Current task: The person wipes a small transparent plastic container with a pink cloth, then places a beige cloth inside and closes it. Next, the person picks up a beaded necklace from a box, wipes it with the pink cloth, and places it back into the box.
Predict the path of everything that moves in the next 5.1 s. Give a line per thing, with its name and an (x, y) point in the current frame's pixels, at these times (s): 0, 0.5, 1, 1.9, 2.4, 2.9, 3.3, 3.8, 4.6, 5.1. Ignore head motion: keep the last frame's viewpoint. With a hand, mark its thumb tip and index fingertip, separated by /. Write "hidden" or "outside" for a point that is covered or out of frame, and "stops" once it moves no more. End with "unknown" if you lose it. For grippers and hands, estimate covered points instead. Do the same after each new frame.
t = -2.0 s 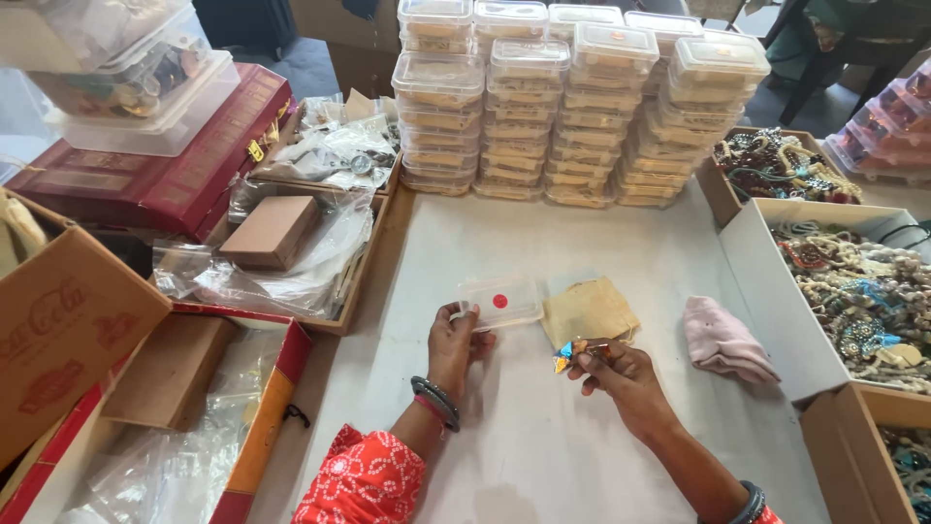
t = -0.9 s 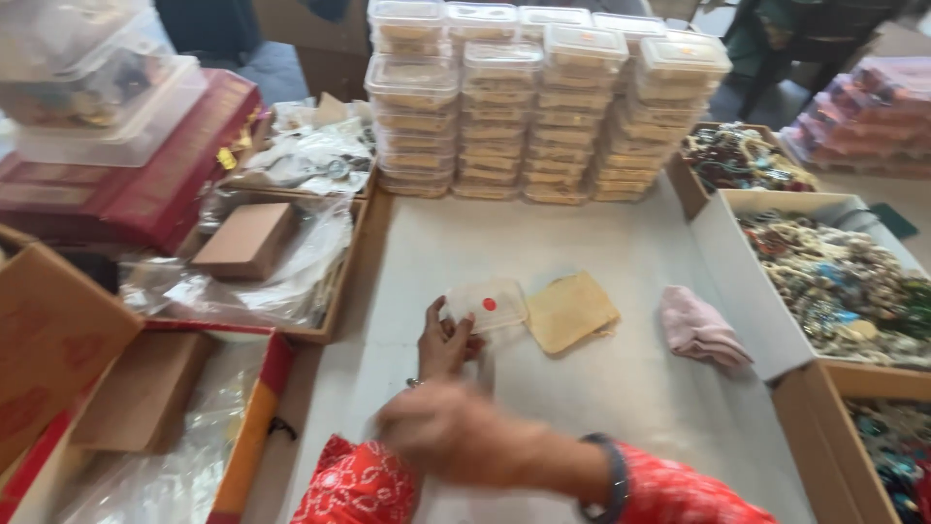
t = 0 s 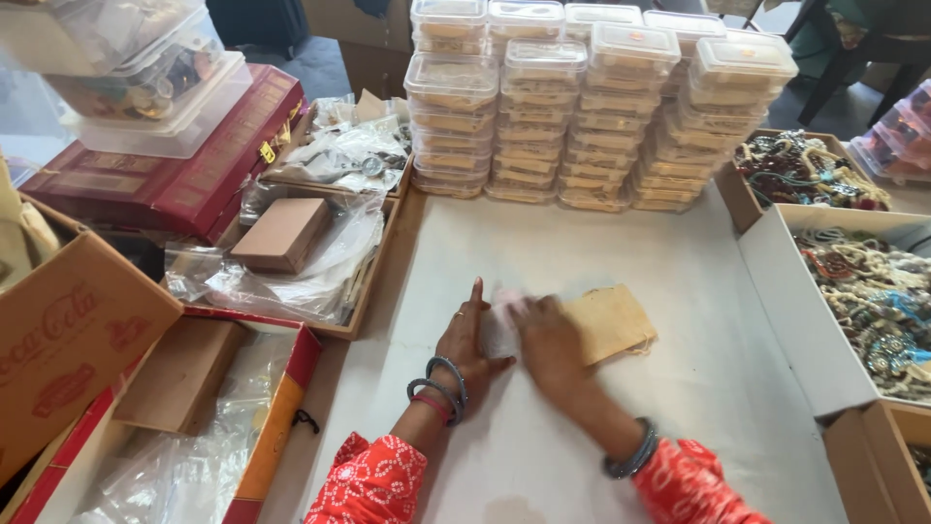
small clear plastic container with red sticker: (502, 323) (531, 315) (527, 308) (556, 336) (538, 348) (544, 348) (531, 349) (531, 346) (529, 332) (524, 330)
pink cloth: (508, 304) (492, 324) (662, 318) (534, 356) (573, 323) (581, 325) (568, 325) stops
left hand: (504, 360)/(471, 279) (495, 355)/(475, 281) (489, 305)/(516, 325) (550, 389)/(547, 339) (548, 368)/(533, 328) (545, 362)/(535, 317) (529, 339)/(524, 315) (520, 335)/(518, 325) (507, 328)/(507, 314) (496, 325)/(505, 306)
right hand: (525, 325)/(513, 306) (502, 344)/(488, 327) (675, 327)/(669, 296) (544, 386)/(533, 370) (574, 342)/(579, 312) (590, 321)/(581, 305) (564, 334)/(568, 310) (575, 336)/(568, 305) (570, 336)/(576, 314) (572, 342)/(573, 318)

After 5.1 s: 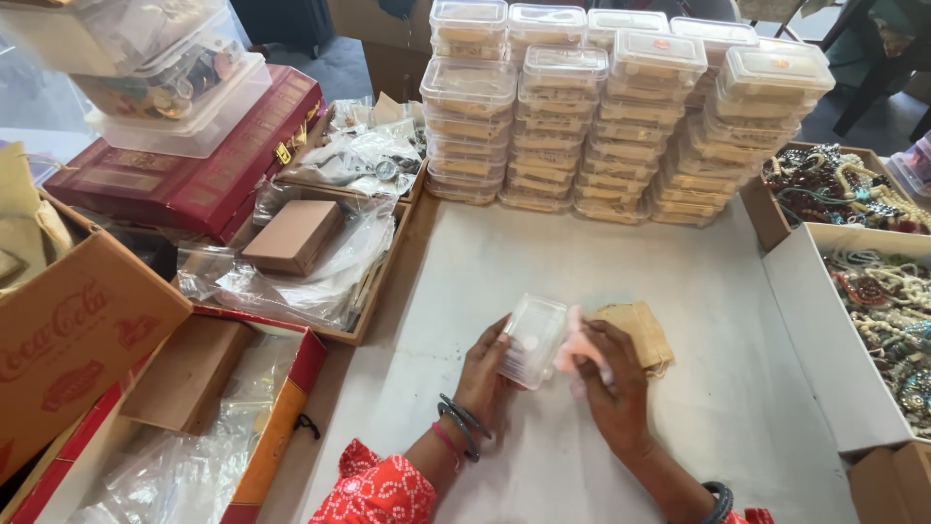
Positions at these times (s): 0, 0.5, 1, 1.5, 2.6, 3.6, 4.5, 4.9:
small clear plastic container with red sticker: (532, 341) (533, 347) (516, 330) (519, 329) (529, 369) (538, 339) (538, 354) (534, 352)
pink cloth: (579, 346) (586, 346) (561, 355) (521, 368) (586, 361) (527, 374) (588, 354) (605, 343)
left hand: (504, 335)/(514, 315) (504, 338)/(517, 319) (493, 332)/(489, 305) (507, 339)/(503, 312) (503, 354)/(537, 369) (508, 342)/(525, 321) (489, 329)/(524, 325) (536, 371)/(529, 329)
right hand: (581, 357)/(582, 332) (594, 351)/(591, 325) (569, 369)/(564, 340) (542, 401)/(524, 368) (565, 383)/(575, 333) (542, 399)/(528, 359) (574, 353)/(582, 328) (606, 343)/(611, 317)

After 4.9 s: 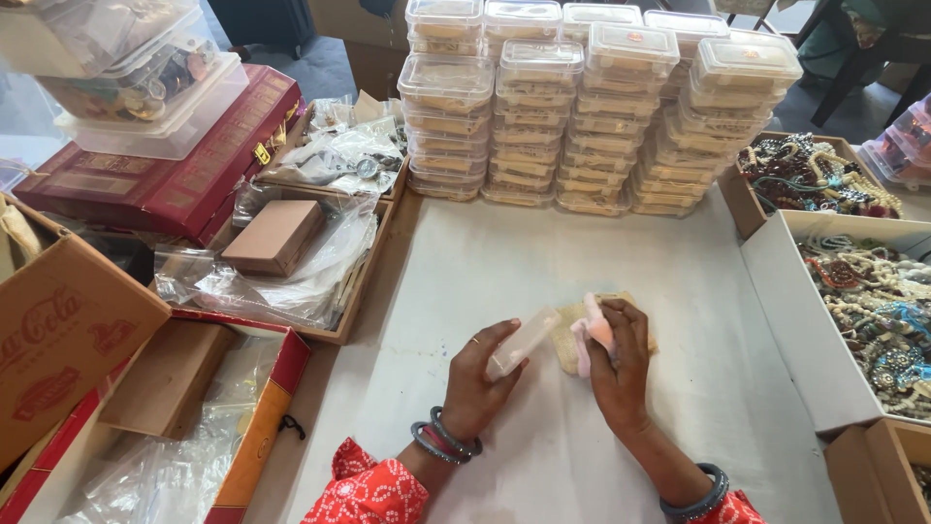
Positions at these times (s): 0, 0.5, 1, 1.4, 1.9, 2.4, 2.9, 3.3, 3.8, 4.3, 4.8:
small clear plastic container with red sticker: (522, 344) (525, 354) (518, 344) (532, 357) (508, 350) (519, 341) (508, 401) (503, 346) (526, 347) (572, 347) (566, 320)
pink cloth: (591, 333) (543, 374) (571, 342) (574, 341) (550, 406) (570, 382) (619, 414) (736, 426) (736, 426) (668, 366) (543, 372)
beige cloth pouch: (611, 323) (611, 323) (611, 323) (611, 323) (611, 323) (611, 323) (611, 323) (601, 330) (700, 281) (708, 285) (708, 285)
left hand: (525, 363)/(517, 322) (520, 377)/(530, 337) (518, 363)/(516, 332) (497, 340)/(526, 326) (509, 347)/(469, 289) (507, 354)/(486, 293) (497, 331)/(517, 339) (449, 301)/(473, 295) (475, 299)/(500, 293) (534, 304)/(552, 296) (532, 312)/(550, 302)
right hand: (593, 334)/(597, 307) (560, 369)/(542, 367) (571, 349)/(562, 320) (562, 348)/(569, 317) (533, 382)/(543, 357) (577, 336)/(576, 331) (573, 353)/(584, 362) (620, 317)/(638, 274) (720, 314)/(744, 288) (664, 375)/(679, 346) (551, 377)/(539, 357)

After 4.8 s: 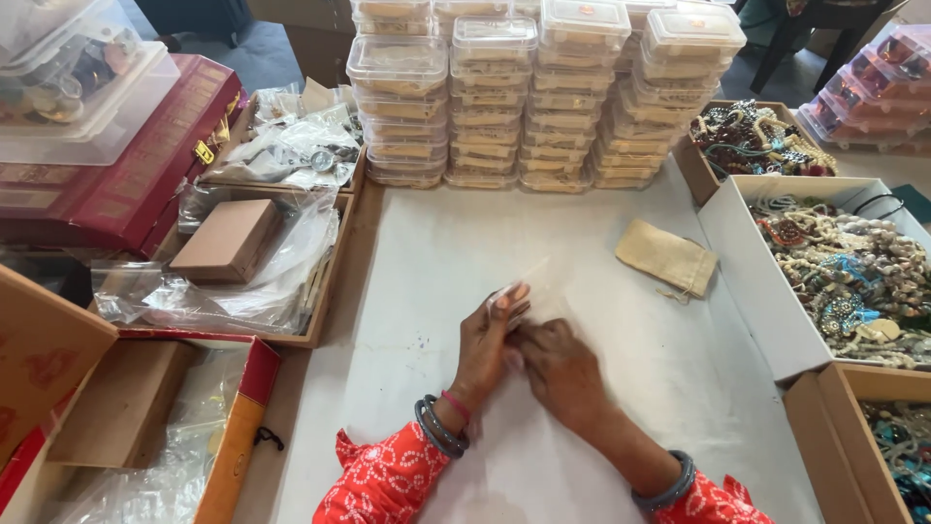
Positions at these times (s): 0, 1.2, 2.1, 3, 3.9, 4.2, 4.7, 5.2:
small clear plastic container with red sticker: (535, 303) (540, 315) (539, 358) (541, 357) (521, 326) (513, 309) (550, 313) (534, 314)
pink cloth: (516, 357) (531, 352) (540, 353) (565, 309) (563, 316) (536, 335) (564, 313) (544, 345)
left hand: (501, 298)/(518, 286) (511, 315)/(534, 289) (506, 312)/(535, 301) (512, 312)/(535, 307) (483, 295)/(503, 280) (505, 298)/(507, 276) (537, 322)/(543, 295) (526, 324)/(533, 296)
right hand: (525, 361)/(511, 342) (542, 352)/(524, 315) (558, 353)/(540, 343) (578, 322)/(560, 295) (585, 330)/(564, 307) (540, 351)/(524, 314) (556, 343)/(542, 325) (525, 384)/(516, 362)

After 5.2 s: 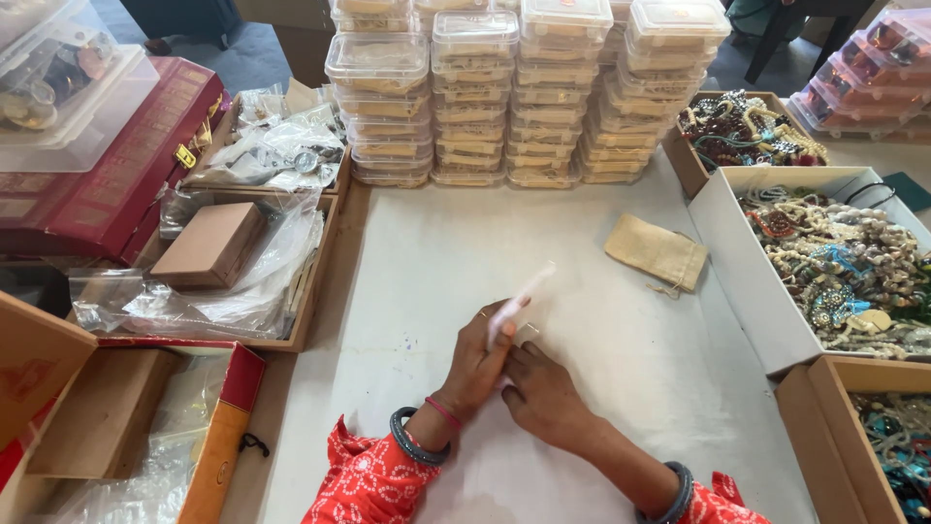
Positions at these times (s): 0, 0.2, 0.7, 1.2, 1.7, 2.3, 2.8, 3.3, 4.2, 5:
small clear plastic container with red sticker: (519, 314) (502, 302) (517, 302) (524, 309) (485, 300) (501, 318) (470, 301) (463, 297) (503, 314) (534, 308)
pink cloth: (530, 345) (523, 357) (553, 310) (557, 328) (562, 344) (555, 351) (536, 330) (499, 365) (500, 354) (566, 340)
left hand: (510, 325)/(519, 296) (493, 313)/(508, 289) (508, 296)/(516, 298) (515, 314)/(523, 302) (442, 288)/(474, 278) (464, 287)/(505, 297) (438, 292)/(475, 283) (424, 297)/(457, 279) (479, 309)/(522, 312) (513, 317)/(533, 308)
right hand: (513, 385)/(505, 363) (520, 357)/(509, 332) (550, 336)/(524, 319) (534, 365)/(523, 345) (567, 334)/(554, 314) (558, 336)/(538, 304) (534, 345)/(534, 304) (502, 384)/(492, 344) (514, 386)/(490, 368) (582, 313)/(570, 294)

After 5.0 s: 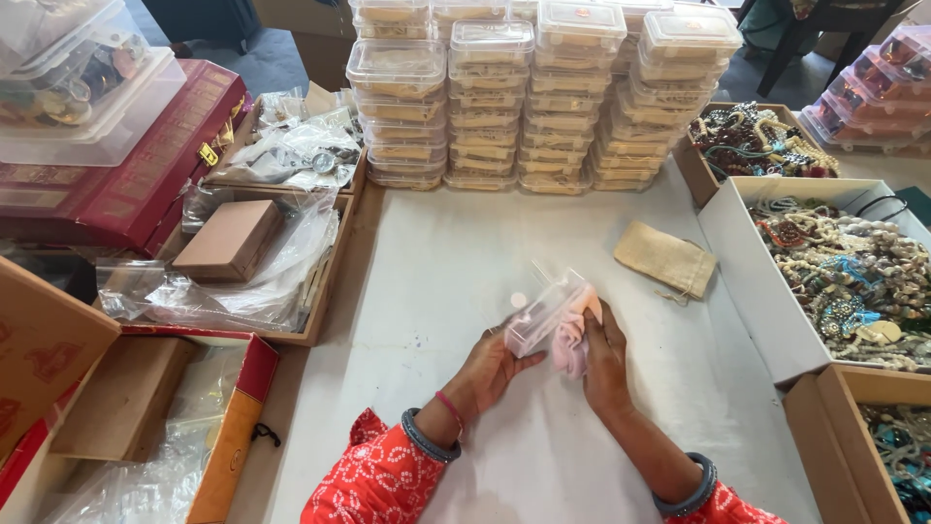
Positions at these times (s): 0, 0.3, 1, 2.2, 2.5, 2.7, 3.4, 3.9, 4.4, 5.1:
small clear plastic container with red sticker: (541, 309) (542, 312) (542, 338) (521, 349) (545, 344) (550, 341) (545, 356) (542, 357) (543, 336) (538, 339)
pink cloth: (572, 341) (553, 374) (630, 298) (510, 340) (584, 326) (594, 325) (553, 354) (557, 352) (587, 335) (597, 343)
left hand: (520, 316)/(540, 309) (522, 312)/(523, 281) (503, 343)/(514, 304) (519, 341)/(487, 294) (525, 340)/(508, 323) (541, 343)/(533, 307) (536, 356)/(533, 294) (521, 355)/(539, 297) (554, 357)/(542, 312) (526, 326)/(528, 317)
right hand: (588, 314)/(577, 295) (572, 331)/(545, 328) (647, 284)/(647, 264) (515, 346)/(514, 320) (582, 329)/(584, 311) (592, 323)/(592, 309) (566, 367)/(549, 339) (567, 365)/(552, 332) (589, 330)/(586, 307) (599, 327)/(594, 320)

